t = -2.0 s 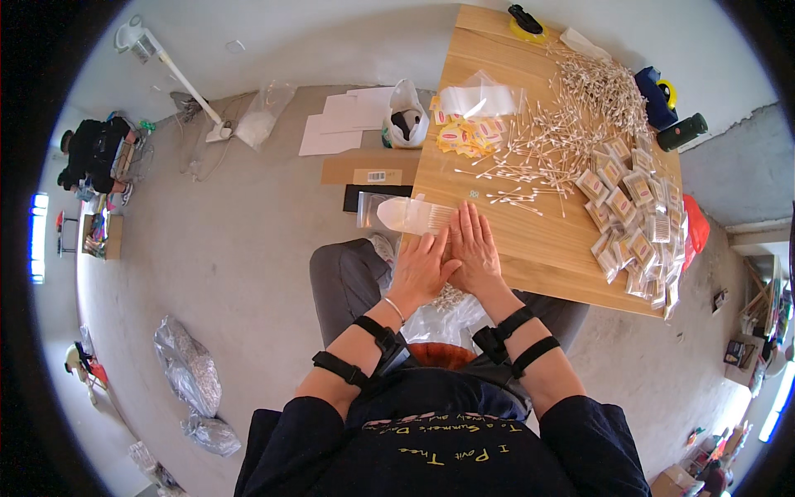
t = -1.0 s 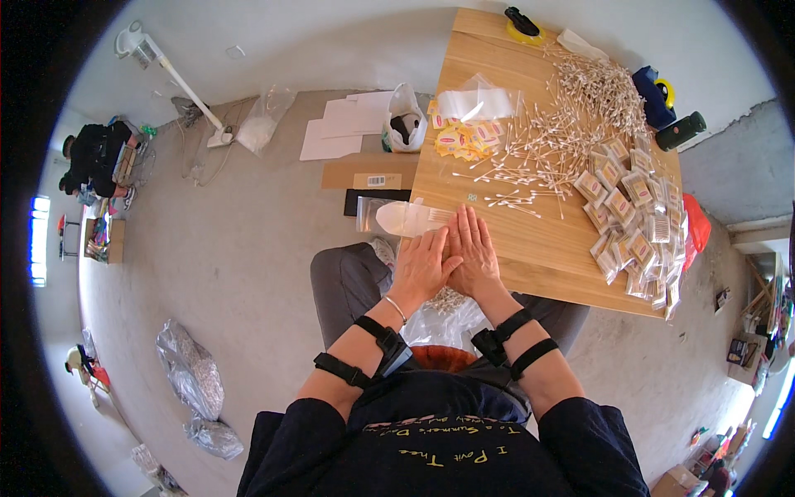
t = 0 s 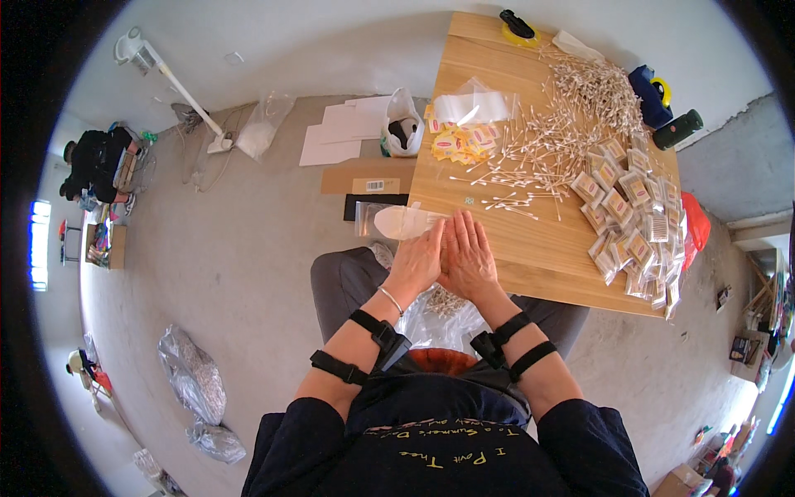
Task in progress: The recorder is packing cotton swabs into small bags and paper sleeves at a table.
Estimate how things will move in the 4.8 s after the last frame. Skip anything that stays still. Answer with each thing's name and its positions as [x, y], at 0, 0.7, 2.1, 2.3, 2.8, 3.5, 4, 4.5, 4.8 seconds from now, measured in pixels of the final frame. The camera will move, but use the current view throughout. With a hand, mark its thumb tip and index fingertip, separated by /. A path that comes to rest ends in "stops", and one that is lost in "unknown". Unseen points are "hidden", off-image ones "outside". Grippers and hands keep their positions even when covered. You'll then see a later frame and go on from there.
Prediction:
single cotton swab: hidden hidden hidden hidden hidden [449, 231] [467, 256] [469, 267] [450, 308]
left hand: [437, 247]/[439, 218] [414, 237]/[408, 212] [405, 232]/[408, 208] [405, 234]/[407, 210] [410, 236]/[408, 210] [445, 229]/[450, 211] [461, 247]/[471, 239] [463, 258]/[476, 257] [431, 253]/[434, 240]
right hand: [432, 268]/[450, 218] [425, 272]/[453, 225] [444, 252]/[451, 227] [452, 242]/[453, 235] [450, 241]/[454, 236] [456, 244]/[455, 241] [462, 273]/[463, 269] [469, 280]/[457, 281] [456, 301]/[455, 301]

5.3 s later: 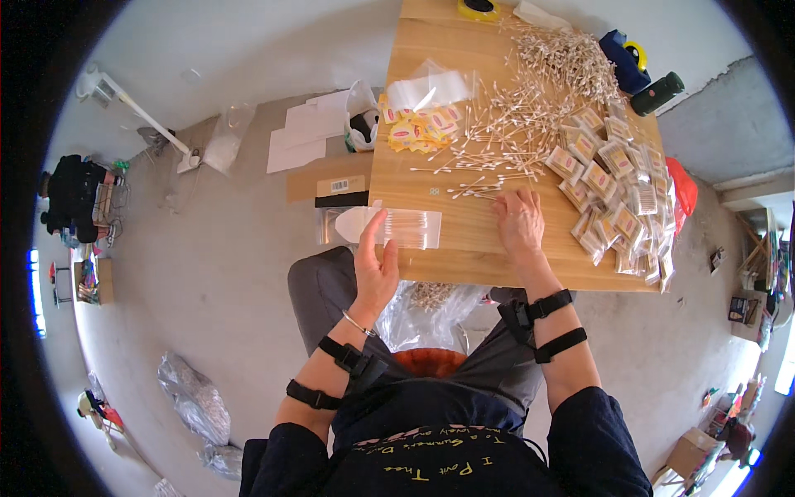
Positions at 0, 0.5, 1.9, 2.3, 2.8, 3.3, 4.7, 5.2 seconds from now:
single cotton swab: hidden hidden [438, 268] [440, 288] [475, 295] [462, 241] hidden hidden
left hand: [392, 239]/[383, 213] [391, 235]/[380, 208] [432, 263]/[450, 259] [441, 282]/[448, 294] [432, 294]/[432, 302] [398, 270]/[396, 240] [372, 219]/[379, 196] [372, 219]/[379, 195]
right hand: [497, 206]/[500, 200] [494, 199]/[495, 195] [445, 280]/[433, 284] [449, 298]/[434, 311] [485, 290]/[462, 312] [460, 246]/[455, 249] [431, 217]/[431, 209] [427, 222]/[418, 211]

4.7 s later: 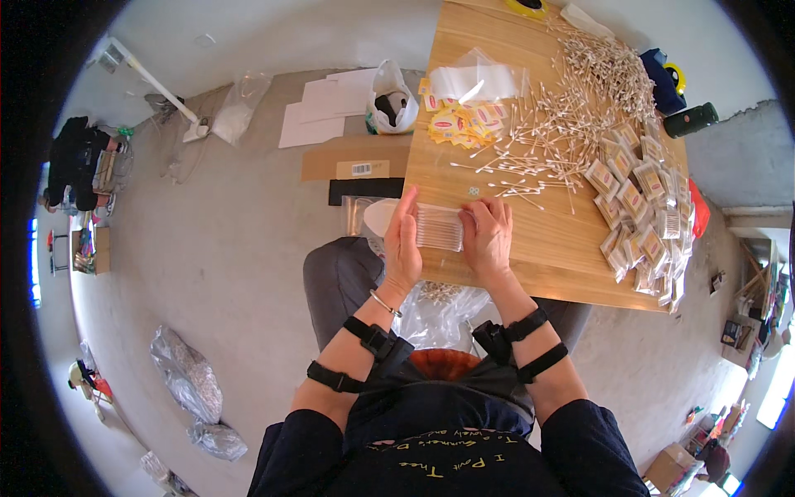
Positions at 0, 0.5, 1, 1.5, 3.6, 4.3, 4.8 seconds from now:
row of aligned cotton swabs: [439, 227] [435, 227] [439, 227] [442, 228] [425, 224] stops
left hand: [405, 214]/[412, 188] [406, 214]/[413, 187] [409, 214]/[413, 188] [407, 213]/[414, 187] [411, 271]/[426, 241] [416, 263]/[425, 233] [416, 257]/[427, 225]
right hand: [464, 215]/[465, 208] [459, 221]/[452, 209] [462, 214]/[452, 205] [471, 214]/[475, 191] unknown

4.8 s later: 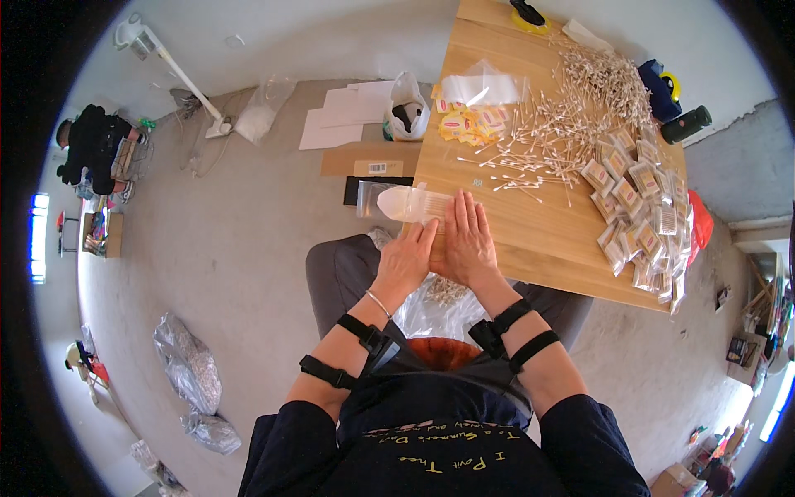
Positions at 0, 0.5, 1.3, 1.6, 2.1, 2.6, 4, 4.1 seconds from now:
left hand: [423, 245]/[434, 215] [425, 242]/[434, 211] [424, 236]/[434, 198] [423, 232]/[432, 196] [425, 208]/[424, 184] [419, 207]/[427, 188] [409, 215]/[403, 173] [402, 218]/[399, 174]

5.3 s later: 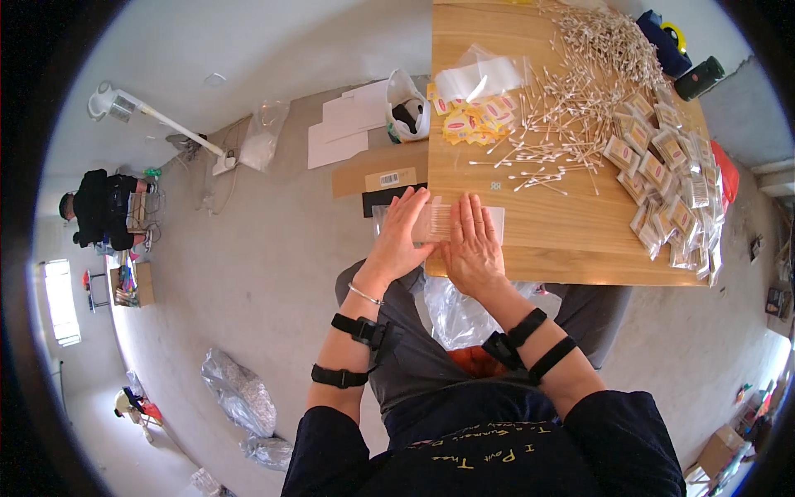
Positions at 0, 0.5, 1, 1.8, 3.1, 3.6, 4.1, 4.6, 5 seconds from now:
row of aligned cotton swabs: [442, 224] [441, 224] hidden hidden [423, 224] stops
small clear plastic bag: [391, 222] [391, 223] [396, 224] [415, 224] [419, 225] stops
left hand: [432, 238]/[428, 194] [432, 226]/[428, 195] [410, 213]/[408, 189] [417, 240]/[419, 199] [400, 206]/[413, 214] [405, 205]/[418, 218] [408, 204]/[419, 217] [407, 205]/[416, 223] [409, 208]/[416, 227]

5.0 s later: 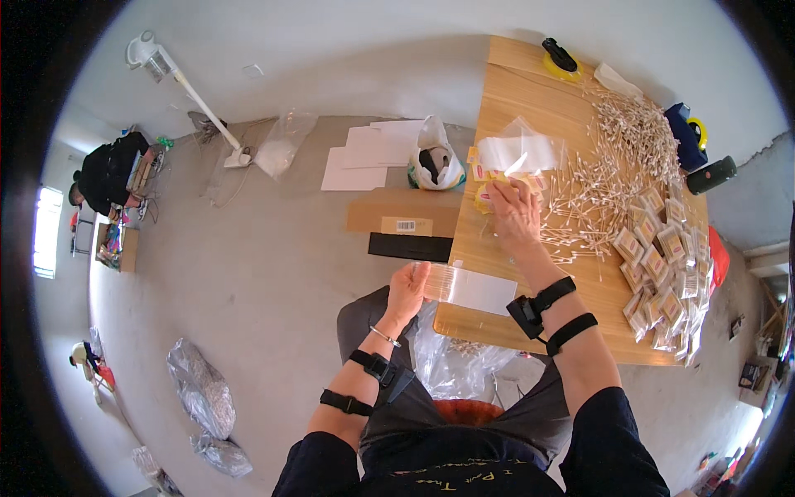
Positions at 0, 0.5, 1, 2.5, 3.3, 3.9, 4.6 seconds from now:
yellow paper label: hidden [509, 175] [540, 184] [453, 281] [440, 279] [431, 277] [431, 277]
small bunch of loose cotton swabs: [552, 258] [552, 258] [552, 258] [552, 258] [552, 258] [510, 285] [514, 298]
left hand: [427, 262]/[428, 280] [426, 260]/[428, 277] [429, 257]/[431, 273] [432, 256]/[434, 272] [426, 256]/[433, 270] [489, 304]/[494, 278] [500, 310]/[501, 296]
right hand: [493, 206]/[491, 183] [495, 195]/[501, 195] [527, 195]/[527, 201] [465, 271]/[466, 281] [454, 270]/[461, 275] [518, 289]/[519, 279] [528, 263]/[524, 245]

